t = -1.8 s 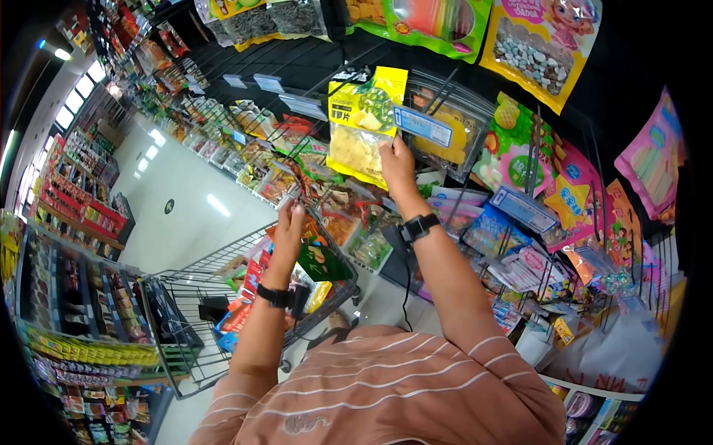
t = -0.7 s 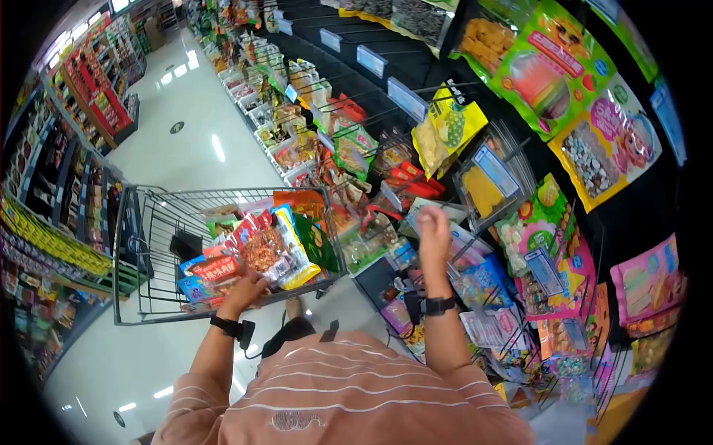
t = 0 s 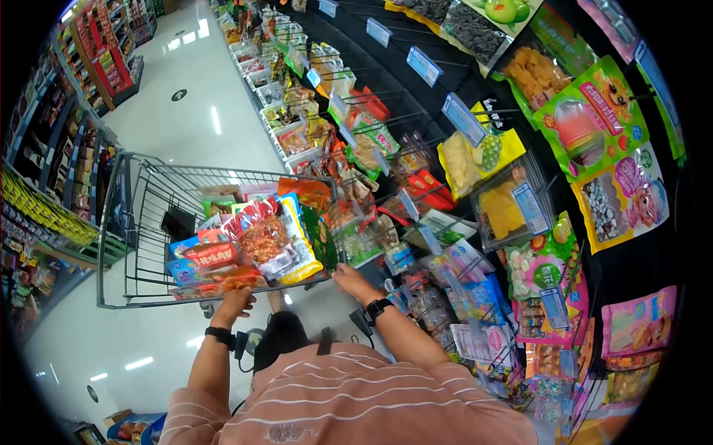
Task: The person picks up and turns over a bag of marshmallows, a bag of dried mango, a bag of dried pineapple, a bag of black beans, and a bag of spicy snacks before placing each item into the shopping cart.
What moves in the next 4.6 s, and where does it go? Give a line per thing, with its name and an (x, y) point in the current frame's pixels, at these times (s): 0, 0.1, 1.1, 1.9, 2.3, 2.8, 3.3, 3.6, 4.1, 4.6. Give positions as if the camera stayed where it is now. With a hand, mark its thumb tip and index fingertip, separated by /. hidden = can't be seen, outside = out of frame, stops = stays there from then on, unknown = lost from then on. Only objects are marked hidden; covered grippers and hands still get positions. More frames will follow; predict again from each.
wire shopping cart: (217, 234) (217, 232) (196, 196) (208, 168) (212, 162) (215, 151) (215, 143) (218, 141) (218, 125) (218, 125)
green black bean bag: (319, 236) (319, 236) (319, 236) (319, 236) (319, 236) (319, 236) (293, 200) (308, 203) (316, 185) (313, 131)
left hand: (249, 287)/(253, 296) (248, 285)/(252, 294) (217, 244)/(210, 242) (203, 220)/(199, 210) (195, 205)/(192, 195) (194, 190)/(192, 181) (192, 174)/(191, 167) (193, 168)/(191, 163) (199, 144)/(203, 139) (255, 84)/(277, 85)
right hand: (331, 273)/(336, 264) (328, 271)/(332, 263) (315, 238)/(320, 236) (295, 223)/(300, 224) (290, 214)/(292, 216) (284, 177)/(286, 183) (273, 168)/(277, 174) (292, 172)/(290, 172) (303, 143)/(305, 145) (303, 68)/(302, 73)

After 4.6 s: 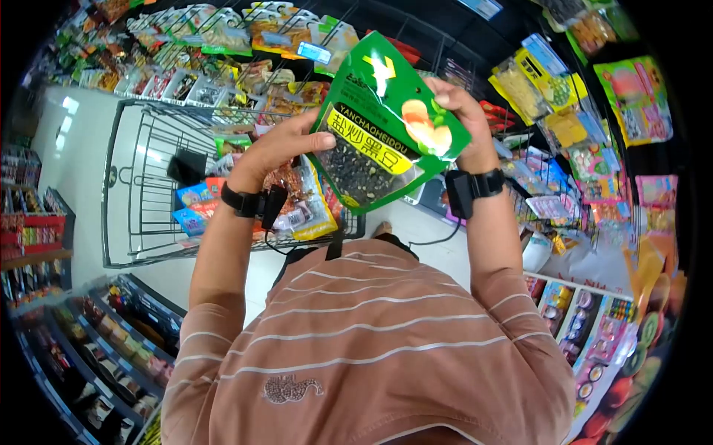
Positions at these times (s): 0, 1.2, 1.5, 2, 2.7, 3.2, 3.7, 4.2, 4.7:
green black bean bag: (381, 125) (380, 106) (381, 101) (379, 77) (467, 115) (480, 117) (448, 98) (461, 127) (487, 95)
left hand: (335, 138)/(342, 110) (372, 137)/(364, 114) (373, 128)/(362, 101) (391, 111)/(403, 126) (465, 109)/(450, 98) (489, 116)/(478, 102) (447, 97)/(464, 104) (466, 112)/(464, 125) (489, 78)/(476, 76)
right hand: (436, 92)/(432, 98) (428, 135)/(414, 120) (429, 129)/(415, 115) (458, 147)/(429, 110) (518, 141)/(501, 127) (527, 141)/(514, 128) (533, 167)/(500, 133) (530, 151)/(505, 128) (526, 113)/(513, 104)

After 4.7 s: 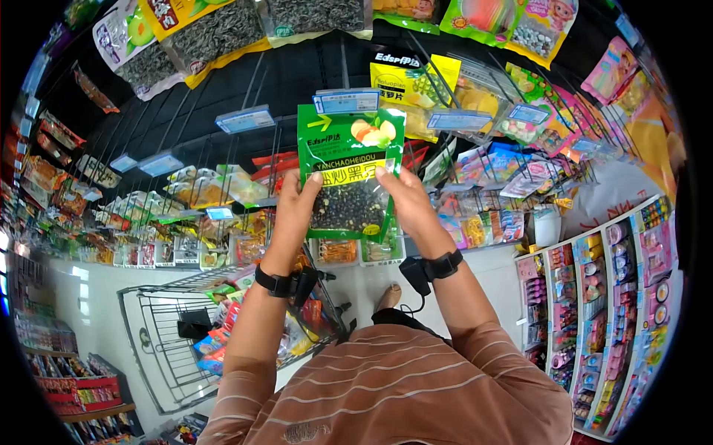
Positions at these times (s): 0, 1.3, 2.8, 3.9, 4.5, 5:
green black bean bag: (350, 171) (342, 166) (337, 137) (361, 87) stops
left hand: (317, 174)/(316, 174) (327, 157)/(326, 154) (315, 105)/(299, 103) (196, 327)/(199, 322) (192, 370)/(191, 366) (248, 371)/(241, 360)
right hand: (381, 170)/(370, 166) (386, 143)/(379, 150) (378, 111)/(368, 121) (322, 295)/(322, 293) (273, 321)/(274, 319) (286, 292)/(287, 292)

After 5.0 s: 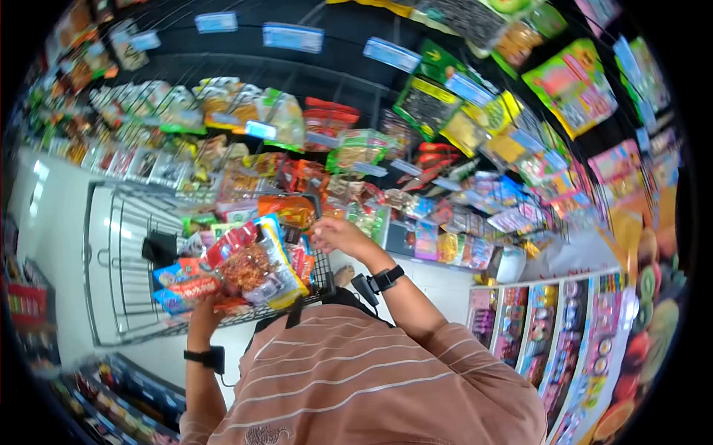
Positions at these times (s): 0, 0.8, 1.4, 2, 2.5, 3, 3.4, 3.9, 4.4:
left hand: (223, 313)/(219, 298) (232, 285)/(228, 282) (230, 290)/(226, 286) (232, 290)/(228, 288) (233, 290)/(228, 288) (234, 285)/(230, 284) (232, 284)/(228, 268) (204, 281)/(206, 283) (201, 296)/(203, 298)
right hand: (317, 229)/(314, 230) (408, 91)/(407, 77) (413, 81)/(405, 79) (412, 85)/(403, 79) (411, 85)/(403, 78) (411, 87)/(402, 79) (398, 99)/(389, 90) (292, 196)/(288, 197) (257, 271)/(264, 268)

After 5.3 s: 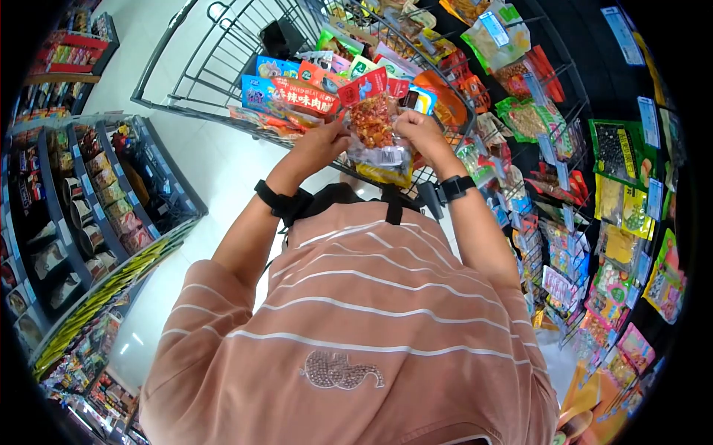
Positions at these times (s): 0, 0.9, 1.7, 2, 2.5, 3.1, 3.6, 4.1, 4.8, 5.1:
red spicy snack bag: (373, 117) (376, 87) (393, 100) (414, 102) (452, 98) (526, 125) (577, 149) (594, 132) (604, 110) (601, 105)
left hand: (349, 140)/(345, 137) (377, 101)/(393, 106) (382, 88)/(396, 89) (408, 91)/(420, 90) (440, 86)/(446, 78) (533, 115)/(533, 105) (595, 143)/(589, 127) (605, 127)/(598, 108) (613, 110)/(610, 95) (612, 104)/(607, 85)
right hand: (394, 124)/(397, 129) (387, 139)/(394, 135) (459, 105)/(452, 95) (471, 113)/(462, 103) (505, 127)/(498, 117) (559, 171)/(555, 161) (593, 194)/(592, 186) (611, 177)/(609, 168) (623, 160)/(621, 150) (622, 157)/(622, 148)

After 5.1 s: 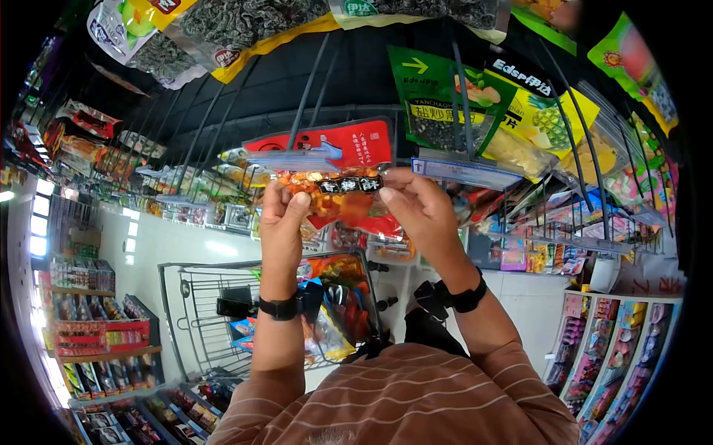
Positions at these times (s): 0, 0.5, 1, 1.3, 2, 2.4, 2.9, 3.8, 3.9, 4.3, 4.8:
red spicy snack bag: (329, 179) (332, 178) (345, 151) (336, 171) stops
red spicy snack bag: (301, 349) (301, 349) (301, 349) (301, 349) (293, 323) (279, 333) (262, 349) (260, 340) (260, 340) (266, 336) (275, 331)
left hand: (302, 195)/(294, 172) (299, 192)/(295, 172) (273, 253)/(270, 238) (242, 307)/(246, 299) (312, 323)/(289, 314) (288, 335)/(283, 325) (255, 350)/(259, 334) (250, 348)/(252, 320) (250, 348)/(252, 320) (253, 341)/(255, 318) (259, 330)/(260, 308)
right hand: (387, 195)/(383, 177) (383, 191)/(377, 178) (390, 138)/(391, 126) (406, 177)/(415, 156) (335, 313)/(334, 306) (323, 319)/(323, 313) (296, 329)/(297, 323) (289, 332)/(290, 322) (291, 331)/(291, 323) (304, 327)/(303, 318) (316, 324)/(313, 314)

